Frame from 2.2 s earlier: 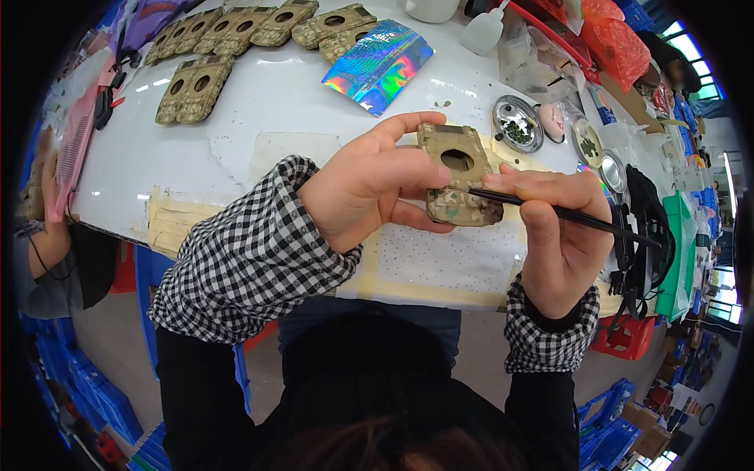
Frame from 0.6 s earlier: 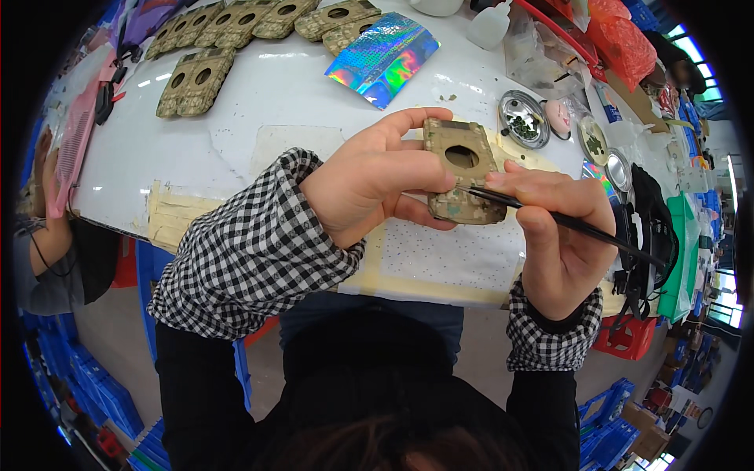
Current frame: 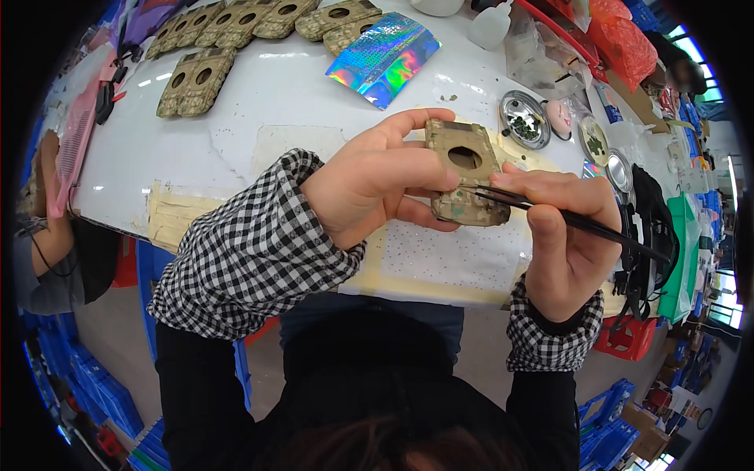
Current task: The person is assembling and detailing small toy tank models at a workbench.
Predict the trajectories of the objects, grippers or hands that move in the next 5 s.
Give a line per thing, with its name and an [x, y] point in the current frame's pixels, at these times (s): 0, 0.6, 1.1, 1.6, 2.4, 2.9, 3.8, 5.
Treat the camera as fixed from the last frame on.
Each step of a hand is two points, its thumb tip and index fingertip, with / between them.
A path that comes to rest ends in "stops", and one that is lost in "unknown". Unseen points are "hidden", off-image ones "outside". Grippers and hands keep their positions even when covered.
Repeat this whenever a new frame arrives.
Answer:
black tweezers: [569, 219] [568, 218] [569, 217] [587, 223] [581, 220] [571, 220] [603, 225] [519, 290]
thin wooden-handled glue applicator: hidden hidden hidden hidden [545, 174] [516, 190] [561, 179] [532, 178]
left hand: [455, 170]/[456, 124] [452, 169]/[455, 123] [452, 169]/[455, 123] [446, 163]/[454, 122] [443, 162]/[446, 123] [446, 169]/[450, 125] [447, 169]/[448, 123] [441, 159]/[447, 115]
right hand: [516, 211]/[526, 191] [510, 210]/[520, 190] [514, 209]/[524, 190] [552, 222]/[559, 189] [551, 181]/[567, 173] [532, 189]/[535, 182] [584, 180]/[585, 177] [480, 288]/[484, 281]

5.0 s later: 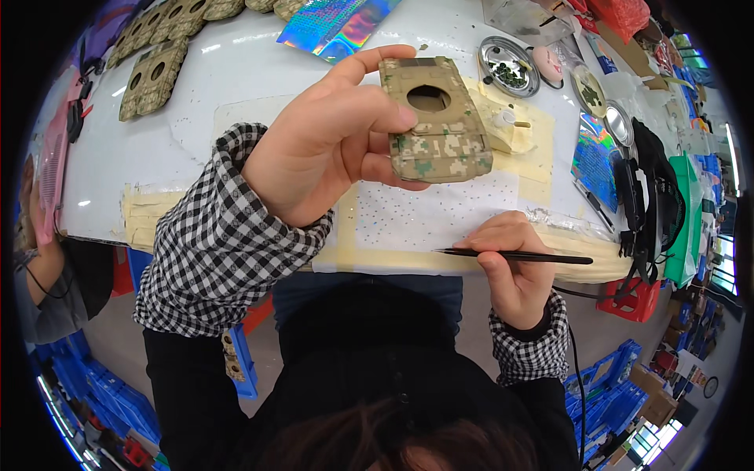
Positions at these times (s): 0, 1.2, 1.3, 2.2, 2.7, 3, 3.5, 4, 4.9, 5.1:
camouflage toy tank hull: [435, 118] [435, 119] [437, 119] [437, 120] [438, 120] [438, 120] [438, 121] [435, 116] [440, 147] [440, 146]
black tweezers: [516, 256] [513, 253] [513, 253] [512, 250] [514, 249] [515, 249] [514, 255] [518, 252] [539, 255] [538, 255]
left hand: [402, 107]/[414, 64] [403, 105]/[417, 61] [403, 106]/[417, 60] [400, 111]/[418, 62] [404, 110]/[419, 62] [402, 110]/[419, 62] [402, 110]/[419, 62] [403, 105]/[416, 55] [442, 152]/[448, 164] [445, 148]/[447, 163]

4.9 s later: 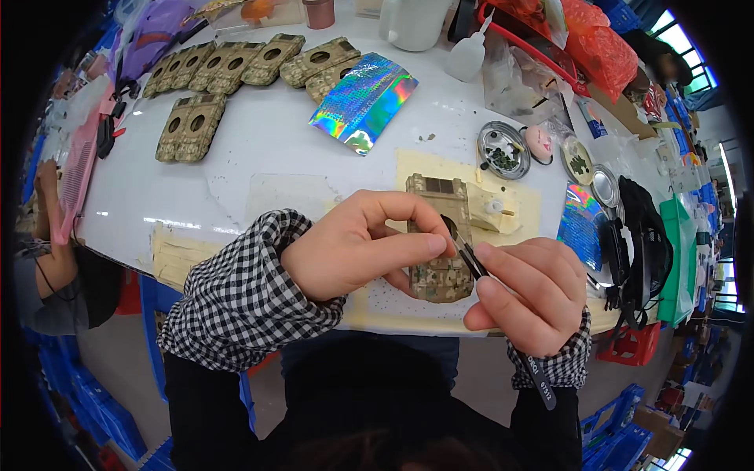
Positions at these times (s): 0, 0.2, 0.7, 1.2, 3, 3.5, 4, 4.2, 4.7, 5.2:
black tweezers: [509, 320] [508, 320] [502, 320] [543, 301] [538, 235] [538, 237] [538, 236] [542, 243] [552, 263] [544, 261]
left hand: [440, 242]/[445, 249] [443, 240]/[444, 248] [442, 239]/[443, 247] [438, 240]/[437, 247] [444, 261]/[436, 258] unknown
right hand: [461, 309]/[488, 285] [458, 311]/[489, 282] [457, 312]/[482, 281] [496, 304]/[513, 265] [523, 228]/[509, 231] [519, 231]/[505, 233] [517, 230]/[504, 232] unknown

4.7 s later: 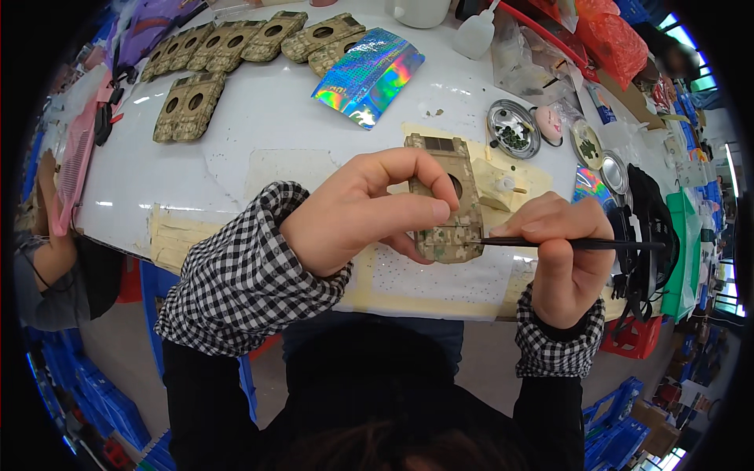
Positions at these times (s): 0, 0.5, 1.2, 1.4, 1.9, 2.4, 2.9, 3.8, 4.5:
black tweezers: [568, 244] [559, 241] [552, 252] [551, 252] [551, 251] [548, 256] [540, 261] [545, 254] [543, 252]
left hand: [442, 210]/[450, 203] [440, 214]/[442, 199] [441, 216]/[441, 201] [439, 216]/[439, 201] [440, 219]/[438, 202] [442, 222]/[432, 203] [437, 226]/[425, 204] [442, 214]/[431, 205] [440, 216]/[432, 206]
right hand: [540, 247]/[533, 231] [512, 243]/[509, 225] [492, 255]/[499, 228] [493, 255]/[500, 228] [494, 253]/[499, 226] [482, 259]/[493, 233] [493, 271]/[498, 239] [483, 257]/[494, 231] [483, 255]/[494, 226]

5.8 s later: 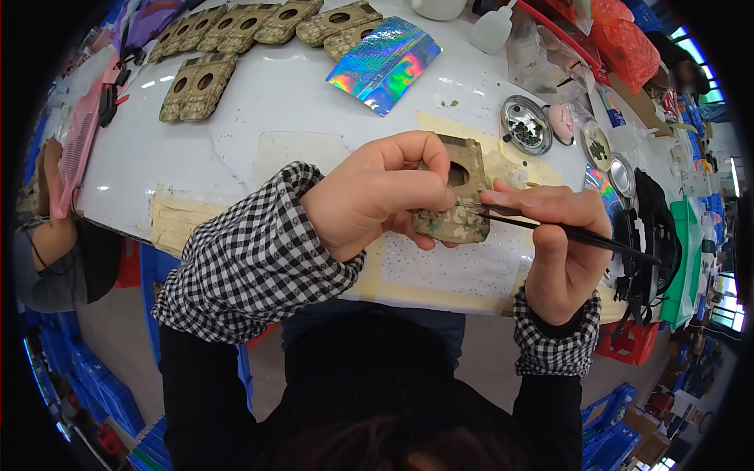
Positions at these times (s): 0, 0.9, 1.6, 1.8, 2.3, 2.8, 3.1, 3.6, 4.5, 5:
black tweezers: [568, 232] [557, 240] [556, 242] [555, 242] [573, 234] [611, 226] [571, 215] [601, 236] [571, 229] [582, 221]
thin wooden-handled glue applicator: [533, 184] [533, 184] [533, 184] [533, 184] [533, 184] [533, 184] [533, 184] [546, 207] [517, 211] [550, 181]
left hand: [450, 195]/[440, 185] [449, 189]/[440, 183] [448, 191]/[441, 185] [447, 192]/[440, 185] [451, 200]/[442, 187] [451, 196]/[439, 184] [448, 179]/[440, 177] stops
right hand: [527, 232]/[526, 207] [503, 239]/[514, 214] unknown

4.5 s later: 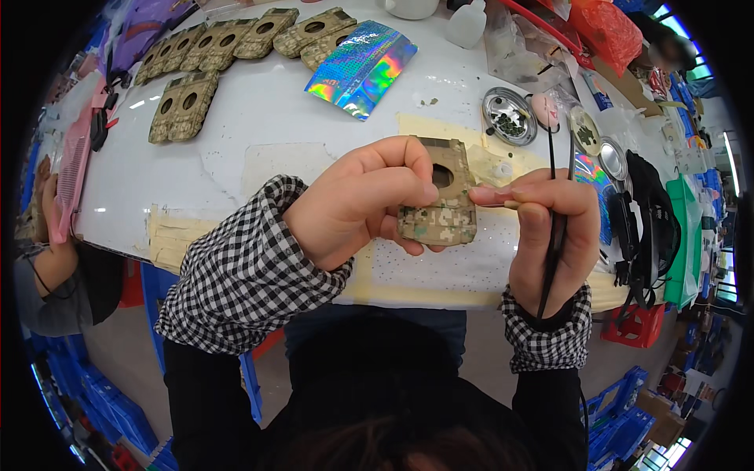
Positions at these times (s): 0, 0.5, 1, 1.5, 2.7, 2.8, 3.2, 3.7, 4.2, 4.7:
camouflage toy tank hull: [438, 190] [436, 185] [433, 181] [432, 179] stops
black tweezers: [557, 218] [571, 208] [542, 269] [533, 269] [529, 272] [529, 272] [529, 272] [530, 271] [533, 270] [581, 208]
thin wooden-handled glue applicator: [497, 204] [534, 170] [517, 178] stops
left hand: [430, 186]/[425, 186] [428, 183]/[423, 183] [426, 174]/[419, 178] [421, 168]/[418, 174] [419, 165]/[415, 174] [423, 167]/[419, 175] [425, 169]/[422, 175] [426, 168]/[422, 176] [426, 167]/[422, 175] [424, 161]/[437, 162]
right hand: [518, 200]/[521, 193] [551, 166]/[560, 166] [513, 267]/[537, 223] [505, 275]/[505, 270] [502, 276]/[502, 276] unknown

